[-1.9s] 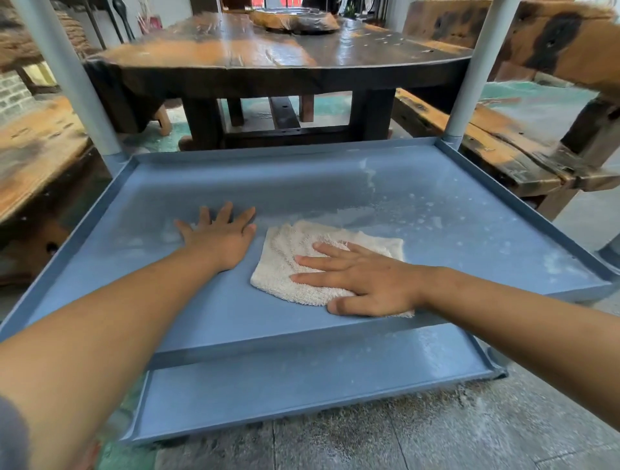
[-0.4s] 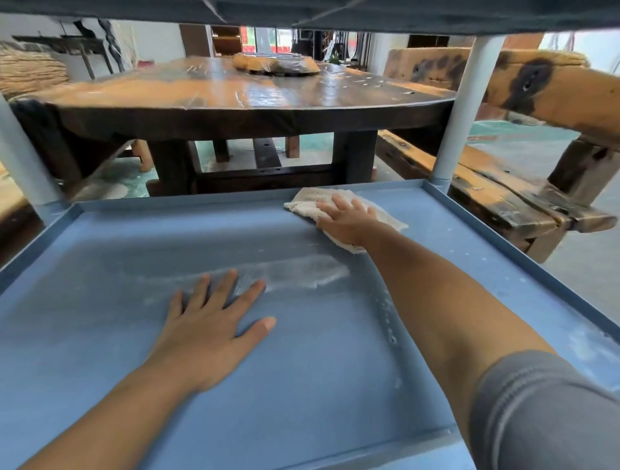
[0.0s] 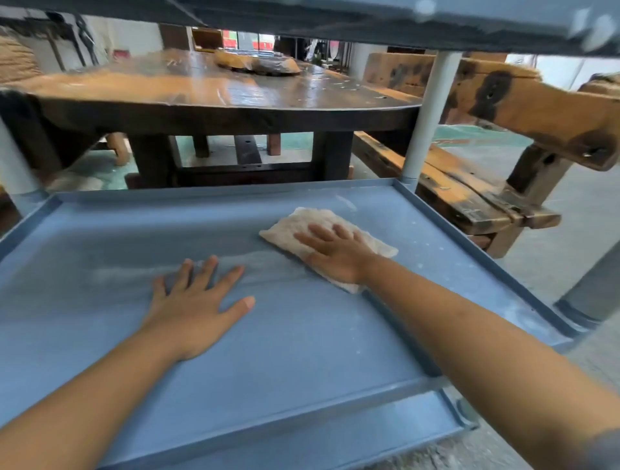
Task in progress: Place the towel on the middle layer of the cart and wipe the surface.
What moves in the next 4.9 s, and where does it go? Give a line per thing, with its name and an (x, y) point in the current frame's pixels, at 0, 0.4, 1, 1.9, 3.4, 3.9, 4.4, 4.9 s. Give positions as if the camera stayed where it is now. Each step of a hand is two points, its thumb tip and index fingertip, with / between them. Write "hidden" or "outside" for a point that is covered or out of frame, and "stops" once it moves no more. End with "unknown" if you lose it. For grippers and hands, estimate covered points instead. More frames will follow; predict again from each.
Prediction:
white towel: (325, 242) (355, 310) (363, 337) (339, 213) (385, 210) (410, 252) (450, 312) (432, 276)
left hand: (250, 298)/(241, 261) (248, 295)/(238, 263) (287, 275)/(277, 252) (316, 298)/(312, 258) (315, 296)/(306, 259) (318, 293)/(308, 258) (322, 294)/(309, 259) (338, 298)/(341, 266)
right hand: (304, 251)/(297, 232) (359, 332)/(330, 309) (402, 355)/(361, 360) (318, 219)/(317, 203) (348, 209)/(364, 196) (366, 252)/(386, 233) (405, 323)/(420, 282) (394, 275)/(397, 238)

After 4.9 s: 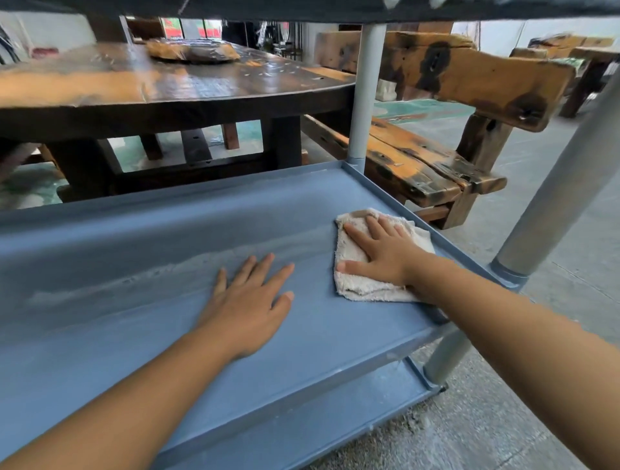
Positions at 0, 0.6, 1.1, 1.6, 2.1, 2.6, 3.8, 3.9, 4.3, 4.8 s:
white towel: (380, 256) (371, 234) (448, 309) (408, 328) (236, 387) (214, 402) (309, 370) (274, 383) (101, 452) outside
left hand: (286, 292)/(288, 259) (295, 296)/(289, 258) (295, 294)/(287, 257) (294, 293)/(284, 256) (157, 355)/(179, 335) (93, 393)/(108, 348) (117, 408)/(129, 337) (133, 419)/(150, 342) (57, 420)/(42, 425) outside
right hand: (340, 261)/(345, 221) (331, 235)/(351, 210) (418, 326)/(428, 271) (387, 380)/(395, 322) outside/(202, 397) (195, 462)/(190, 400) (298, 393)/(281, 357) (251, 403)/(240, 372) (83, 441)/(46, 427) outside

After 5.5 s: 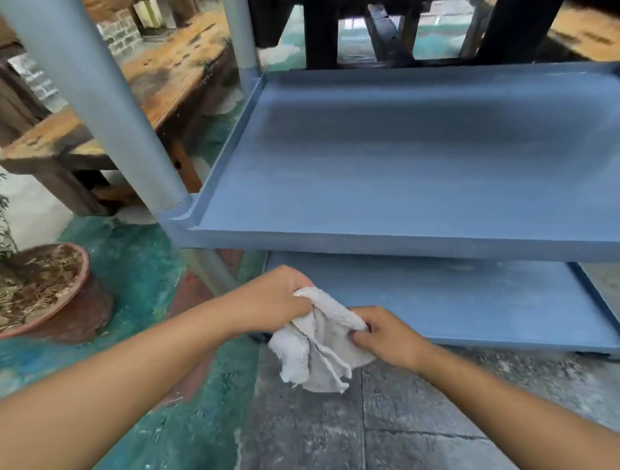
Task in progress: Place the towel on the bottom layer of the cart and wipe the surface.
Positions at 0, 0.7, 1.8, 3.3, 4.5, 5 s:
white towel: (318, 341) (345, 289) (337, 308) (358, 267) (366, 268) (434, 248)
left hand: (302, 305)/(304, 318) (316, 276)/(314, 277) (310, 276)/(305, 254) (312, 277)/(312, 258) (346, 298)/(342, 268) (353, 301)/(347, 270)
right hand: (360, 338)/(352, 341) (377, 284)/(378, 290) (326, 323)/(308, 302) (343, 272)/(333, 253) (354, 271)/(344, 252) (414, 249)/(420, 230)

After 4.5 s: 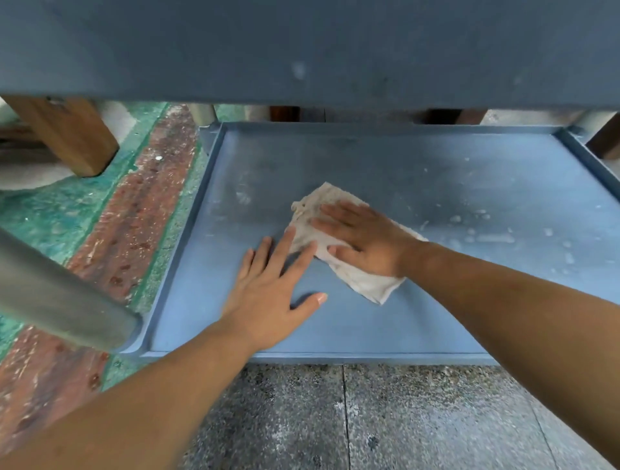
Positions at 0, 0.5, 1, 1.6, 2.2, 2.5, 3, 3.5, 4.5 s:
white towel: (351, 242) (454, 210) (438, 227) (388, 281) (416, 249) (452, 209) (497, 196) (460, 281) (522, 222)
left hand: (319, 293)/(313, 241) (331, 298)/(321, 246) (332, 293)/(323, 244) (315, 270)/(320, 249) (395, 290)/(380, 239) (403, 300)/(394, 248) (401, 285)/(387, 243) (387, 272)/(385, 241) (453, 292)/(431, 245)
right hand: (332, 248)/(316, 217) (424, 211)/(430, 184) (406, 232)/(396, 204) (392, 290)/(366, 275) (409, 259)/(396, 221) (436, 217)/(435, 183) (466, 197)/(478, 176) (432, 294)/(429, 255) (496, 234)/(496, 199)

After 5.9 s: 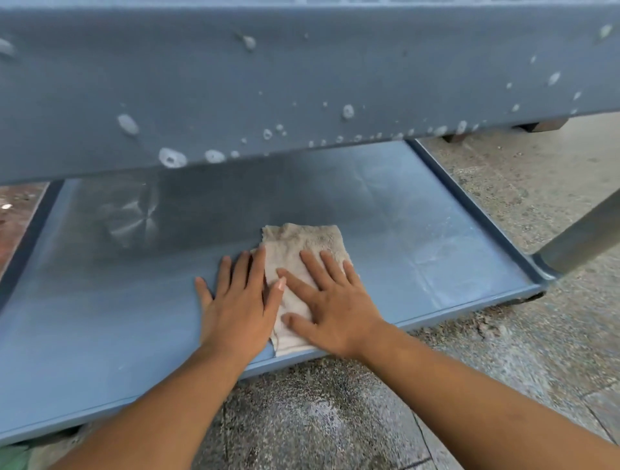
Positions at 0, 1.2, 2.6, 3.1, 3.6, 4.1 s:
white towel: (305, 281) (479, 273) (476, 288) (477, 300) (325, 344) hidden
left hand: (276, 278)/(260, 246) (283, 286)/(259, 250) (278, 281)/(260, 253) (322, 295)/(305, 268) (305, 345)/(299, 342) unknown
right hand: (286, 312)/(282, 266) (450, 285)/(490, 267) (503, 275)/(461, 256) (471, 273)/(451, 264) (336, 299)/(329, 289) unknown

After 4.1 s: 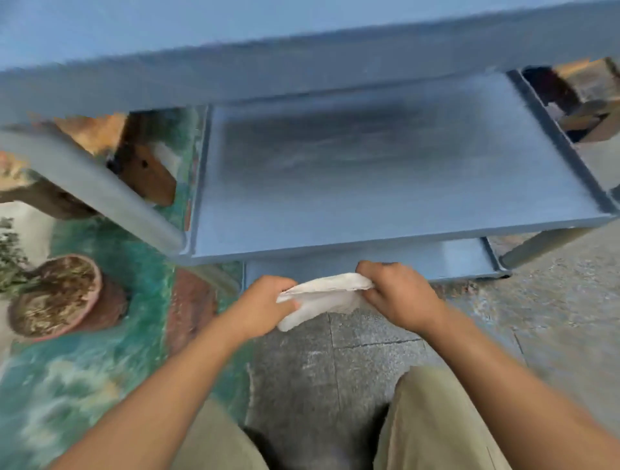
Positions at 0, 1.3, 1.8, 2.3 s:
white towel: (323, 298) outside outside outside
right hand: (362, 289)/(362, 282) outside outside outside

